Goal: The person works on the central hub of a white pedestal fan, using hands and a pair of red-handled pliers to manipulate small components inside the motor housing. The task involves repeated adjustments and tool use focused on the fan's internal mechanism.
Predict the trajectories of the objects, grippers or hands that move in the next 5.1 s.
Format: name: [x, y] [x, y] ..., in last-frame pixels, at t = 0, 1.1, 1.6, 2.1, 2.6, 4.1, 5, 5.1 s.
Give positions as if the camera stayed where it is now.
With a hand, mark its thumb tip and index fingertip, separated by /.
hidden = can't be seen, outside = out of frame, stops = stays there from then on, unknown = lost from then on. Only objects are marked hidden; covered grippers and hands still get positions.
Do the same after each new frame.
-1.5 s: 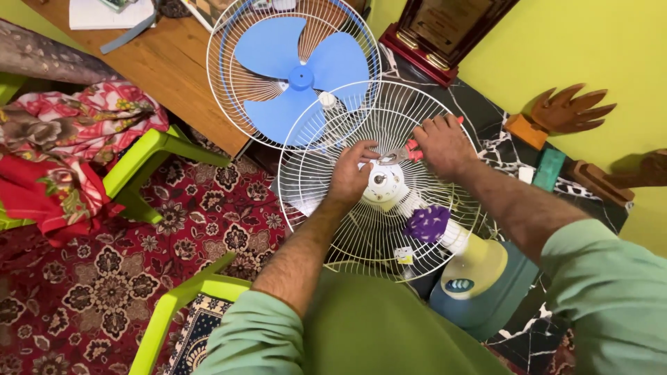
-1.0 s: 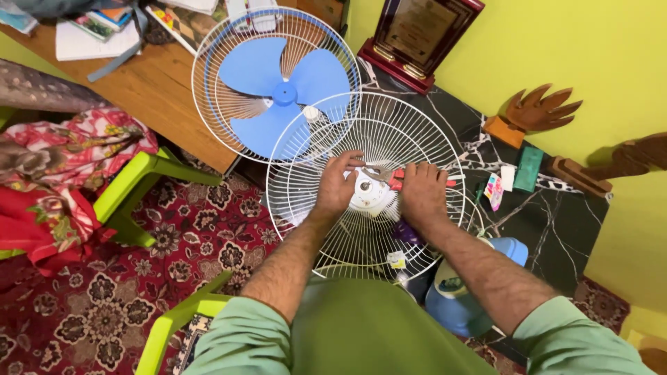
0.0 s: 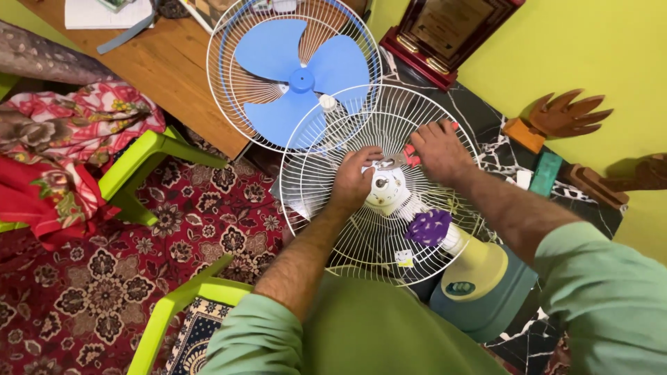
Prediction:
red-handled pliers: [411, 155] [405, 142] [410, 154] [419, 152] [415, 145] [417, 161] [417, 160] [417, 153]
left hand: [371, 170]/[379, 149] [376, 172]/[379, 154] [373, 168]/[380, 151] [380, 157]/[388, 140] [376, 167]/[381, 146] [379, 168]/[385, 150] stops
right hand: [428, 157]/[417, 142] [423, 134]/[406, 113] [428, 157]/[414, 143] [441, 162]/[428, 151] [440, 160]/[421, 146] [431, 173]/[427, 147] [430, 171]/[426, 142] [430, 161]/[421, 132]

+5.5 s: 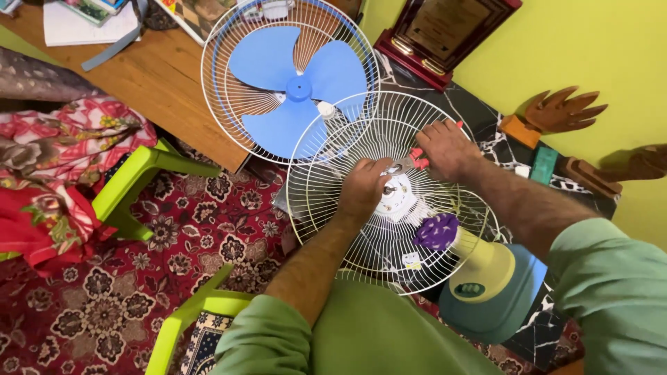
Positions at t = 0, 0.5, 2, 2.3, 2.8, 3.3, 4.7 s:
red-handled pliers: [419, 158] [418, 187] [416, 187] [419, 165] [420, 166] [418, 184] [434, 182]
right hand: [431, 166]/[424, 144] [423, 202]/[437, 185] [422, 201]/[435, 184] [435, 173]/[433, 153] [431, 179]/[432, 156] [422, 200]/[436, 179] [433, 200]/[449, 184]

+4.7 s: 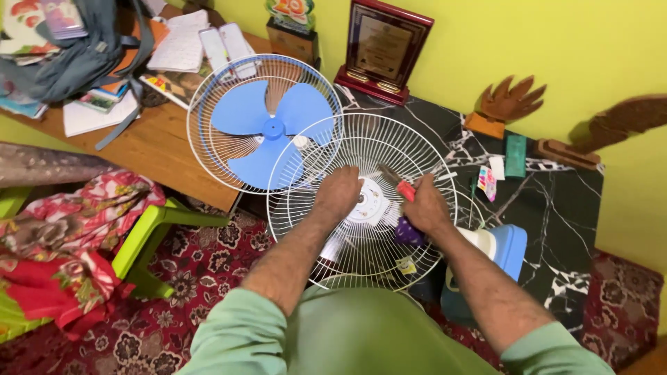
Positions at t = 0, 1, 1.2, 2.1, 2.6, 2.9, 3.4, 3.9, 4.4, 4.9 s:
red-handled pliers: [404, 189] [416, 207] [410, 215] [391, 195] [410, 212] [415, 219] [378, 211] [377, 212] [375, 213] [399, 220]
left hand: [363, 183]/[355, 175] [370, 206]/[368, 197] [372, 205]/[373, 200] [372, 219]/[374, 197] [372, 206]/[374, 202] [377, 206]/[375, 199] [346, 215]/[357, 189] [355, 225]/[354, 207] stops
right hand: [407, 206]/[418, 188] [412, 219]/[423, 221] [404, 226]/[416, 229] [408, 209]/[409, 191] [424, 233]/[422, 221] [431, 242]/[427, 225] [395, 229]/[392, 208] [400, 236]/[391, 205] [392, 233]/[392, 210] [405, 244]/[407, 245]

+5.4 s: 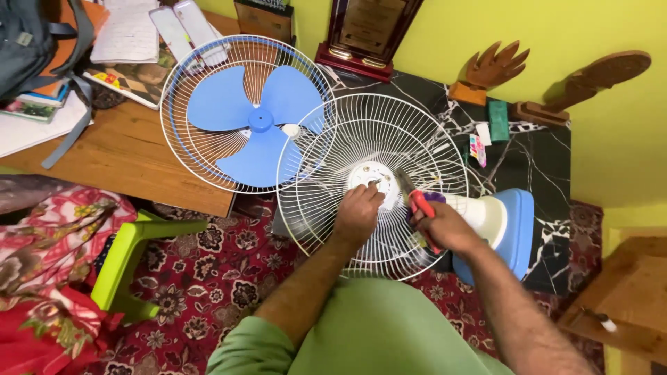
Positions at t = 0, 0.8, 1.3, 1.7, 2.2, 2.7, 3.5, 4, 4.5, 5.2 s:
red-handled pliers: [419, 201] [407, 190] [410, 192] [408, 191] [408, 192] [410, 192] [426, 203] [410, 198] [407, 197] [404, 196]
left hand: [375, 202]/[383, 194] [371, 205]/[379, 192] [367, 200]/[360, 196] [373, 203]/[371, 194] [369, 195]/[362, 197] [369, 201]/[366, 192] [374, 208]/[375, 197] [376, 207]/[381, 196] [382, 208]/[386, 197] [385, 208]/[388, 197]
right hand: [421, 224]/[415, 222] [411, 203]/[409, 203] [415, 209]/[413, 213] [413, 207]/[411, 211] [415, 209]/[413, 213] [414, 208]/[414, 213] [452, 218]/[441, 203] [437, 216]/[429, 199] [435, 214]/[423, 192] [426, 213]/[422, 191]

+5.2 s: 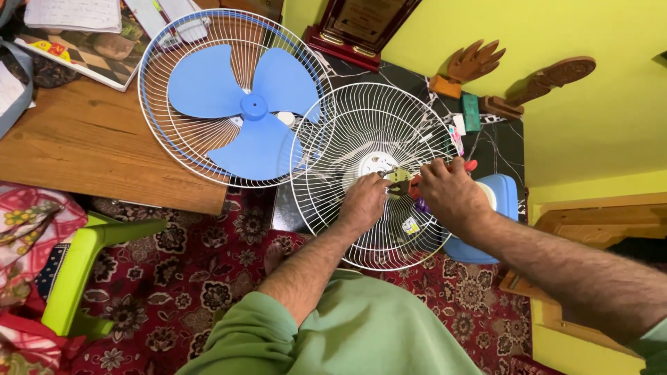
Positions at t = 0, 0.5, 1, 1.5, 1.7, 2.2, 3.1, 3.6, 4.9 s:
right hand: [438, 202]/[432, 181] [431, 198]/[429, 201] [444, 201]/[436, 178] [424, 207]/[434, 213] [437, 202]/[428, 196] [442, 199]/[435, 179] [445, 201]/[434, 178] [435, 204]/[436, 210] [447, 200]/[443, 180]

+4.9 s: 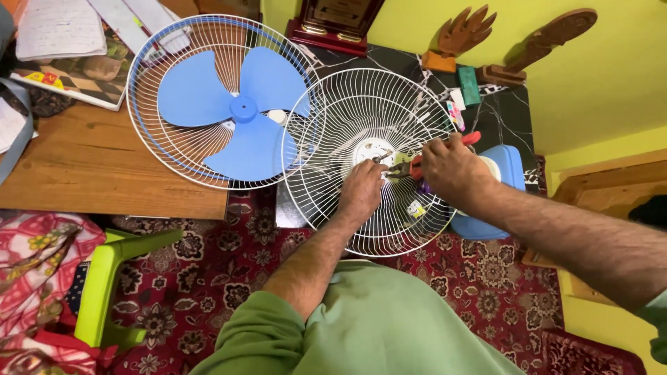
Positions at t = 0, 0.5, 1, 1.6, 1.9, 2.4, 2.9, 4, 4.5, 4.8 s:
red-handled pliers: [417, 168] [412, 167] [410, 172] [411, 172] [416, 181] [423, 173] [415, 163] [409, 162] stops
left hand: [385, 183]/[386, 168] [384, 183]/[386, 169] [383, 181]/[384, 171] [382, 180]/[385, 169] [385, 181]/[389, 171] [377, 173]/[374, 164] [371, 165]/[365, 165] [366, 165]/[360, 169] [371, 168]/[366, 166] [373, 169]/[369, 168]
right hand: [445, 179]/[439, 159] [446, 178]/[428, 157] [423, 184]/[432, 185] [424, 181]/[430, 174] [428, 190]/[435, 190] [432, 192]/[429, 188] [423, 187]/[417, 182] [415, 187]/[411, 183] stops

